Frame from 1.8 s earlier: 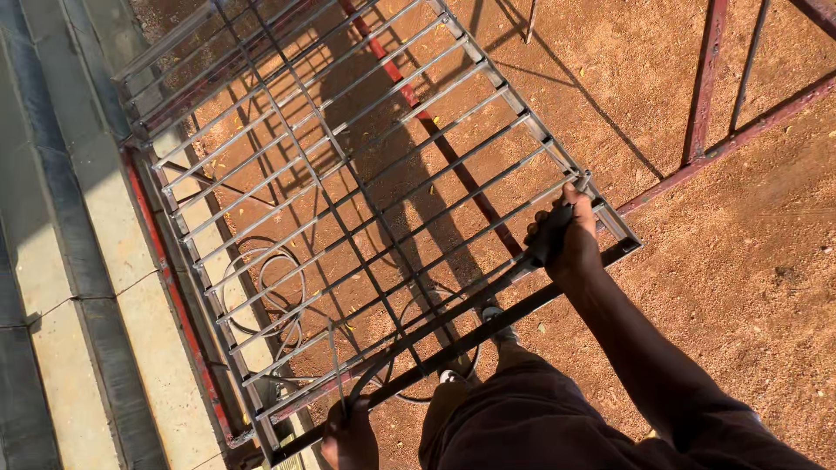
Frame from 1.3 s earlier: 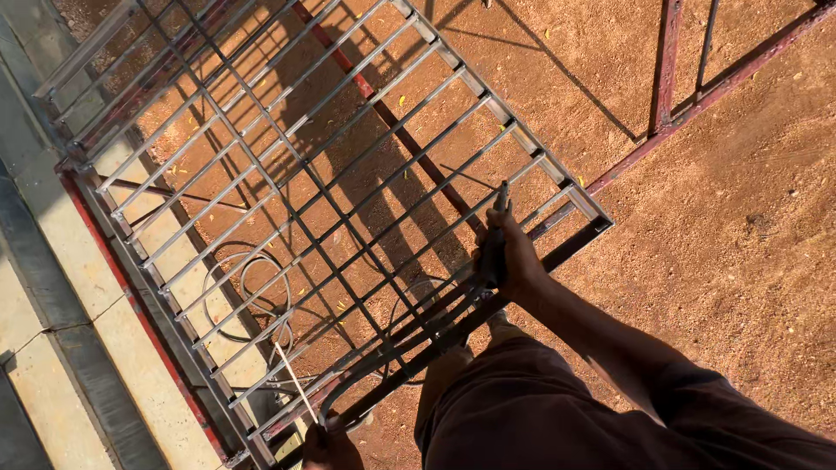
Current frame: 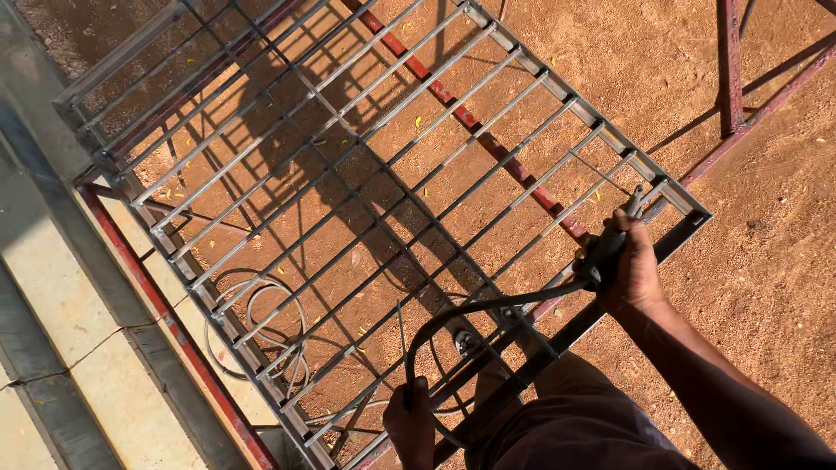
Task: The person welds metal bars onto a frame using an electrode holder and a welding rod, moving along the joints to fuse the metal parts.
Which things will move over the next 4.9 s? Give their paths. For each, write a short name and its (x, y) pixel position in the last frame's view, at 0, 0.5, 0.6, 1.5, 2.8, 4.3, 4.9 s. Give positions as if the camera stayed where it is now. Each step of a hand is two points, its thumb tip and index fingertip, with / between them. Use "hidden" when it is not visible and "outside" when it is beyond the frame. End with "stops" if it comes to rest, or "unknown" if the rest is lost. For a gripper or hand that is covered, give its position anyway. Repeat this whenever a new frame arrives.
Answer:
electrode holder with black cable: (611, 244) (582, 140) (564, 122) (505, 79) (488, 81) (501, 89) (500, 97)
long pale welding rod: (404, 347) (304, 285) (327, 251) (466, 38) (447, 45) (467, 36) (472, 44)
left hand: (420, 381)/(422, 393) (350, 316)/(348, 324) (349, 289)/(343, 302) (485, 84)/(478, 79) (468, 87)/(458, 84) (486, 84)/(478, 72) (486, 90)/(479, 77)
right hand: (620, 216)/(605, 227) (588, 114)/(582, 131) (560, 105)/(564, 116) (479, 76)/(523, 83) (460, 78)/(499, 84) (475, 79)/(515, 88) (475, 89)/(509, 104)

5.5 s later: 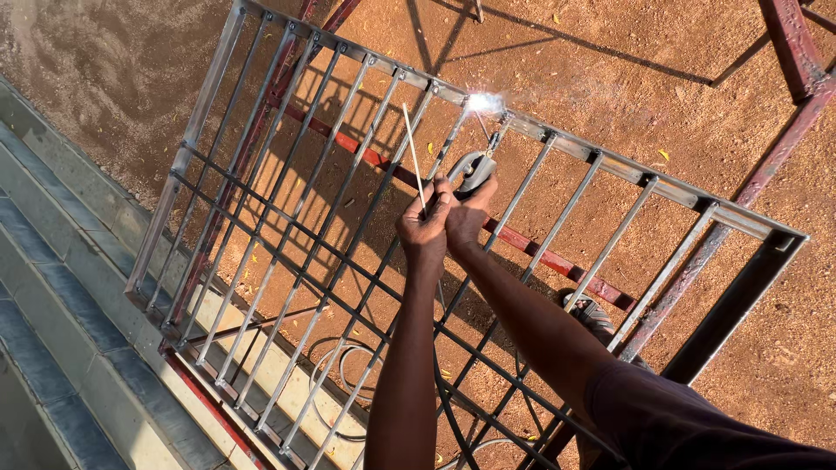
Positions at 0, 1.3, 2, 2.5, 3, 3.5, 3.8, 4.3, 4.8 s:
electrode holder with black cable: (470, 174) (462, 178) (487, 182) (493, 190) (489, 185) stops
long pale welding rod: (414, 159) (408, 168) (429, 159) stops
left hand: (447, 193)/(436, 179) (442, 198)/(432, 188) (457, 207)/(448, 187) (467, 208)/(457, 194) (464, 206)/(452, 193) stops
right hand: (440, 180)/(485, 173) (432, 185)/(473, 175) (454, 187)/(502, 178) (459, 193)/(504, 178) (455, 189)/(505, 180) (456, 186)/(501, 179) (455, 187)/(502, 178) (455, 185)/(497, 178) (457, 185)/(492, 176)

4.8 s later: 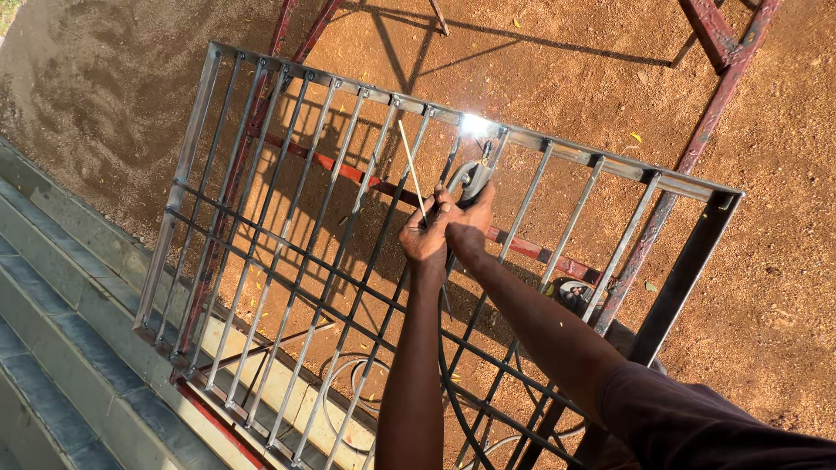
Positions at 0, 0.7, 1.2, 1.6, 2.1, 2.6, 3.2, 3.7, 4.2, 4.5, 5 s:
electrode holder with black cable: (470, 181) (468, 179) (487, 187) (483, 184) (482, 182) (482, 181) (480, 182) (479, 181) (504, 184) (515, 183) (510, 177)
long pale welding rod: (413, 174) (410, 172) (430, 169) (431, 172) (433, 169) (432, 170) (430, 171) (428, 171) (452, 163) (466, 163) (465, 162)
left hand: (447, 206)/(436, 200) (445, 206)/(434, 197) (461, 210)/(451, 192) (460, 206)/(452, 191) (462, 205)/(451, 191) (462, 207)/(450, 193) (461, 205)/(449, 194) (458, 203)/(448, 193) (480, 206)/(471, 188) (492, 205)/(482, 187) (491, 200)/(479, 184)
right hand: (440, 191)/(475, 179) (438, 191)/(472, 183) (455, 193)/(498, 184) (454, 189)/(495, 179) (454, 188)/(490, 180) (453, 189)/(486, 182) (452, 189)/(482, 180) (451, 189)/(480, 181) (475, 187)/(512, 178) (486, 185)/(519, 178) (484, 179)/(508, 173)

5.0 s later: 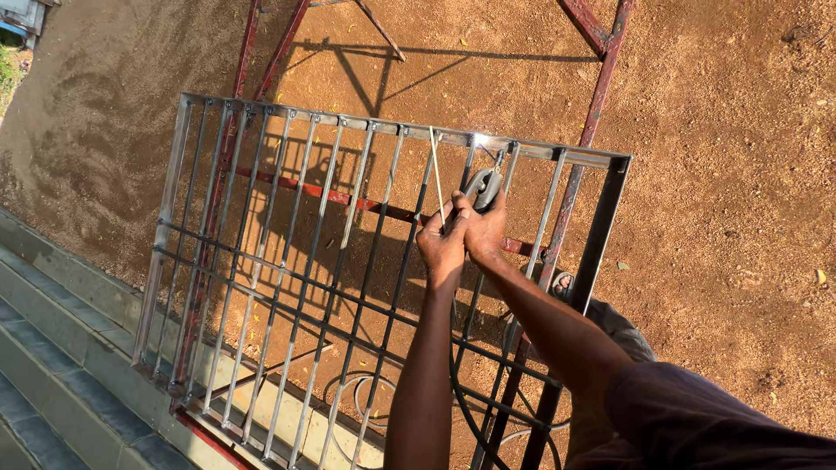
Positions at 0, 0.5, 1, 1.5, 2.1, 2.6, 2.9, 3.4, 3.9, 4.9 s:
electrode holder with black cable: (483, 189) (480, 187) (478, 189) (477, 188) (497, 168) (502, 180) (500, 181) (498, 181) (498, 178) (500, 172)
long pale welding rod: (438, 179) (434, 177) (434, 179) (432, 181) (448, 153) (460, 169) (461, 173) (458, 172) (458, 172) (464, 218)
left hand: (466, 213)/(454, 198) (463, 210)/(454, 198) (462, 212)/(453, 199) (462, 212)/(453, 199) (479, 199)/(469, 183) (488, 204)/(478, 190) (488, 207)/(479, 193) (486, 208)/(475, 191) (485, 209)/(475, 194) (488, 258)/(477, 248)
right hand: (457, 193)/(482, 186) (455, 193)/(479, 186) (455, 194)/(475, 191) (454, 194)/(474, 190) (472, 178)/(494, 170) (478, 186)/(501, 182) (476, 188)/(500, 179) (474, 187)/(496, 182) (474, 186)/(497, 181) (475, 181)/(497, 173)

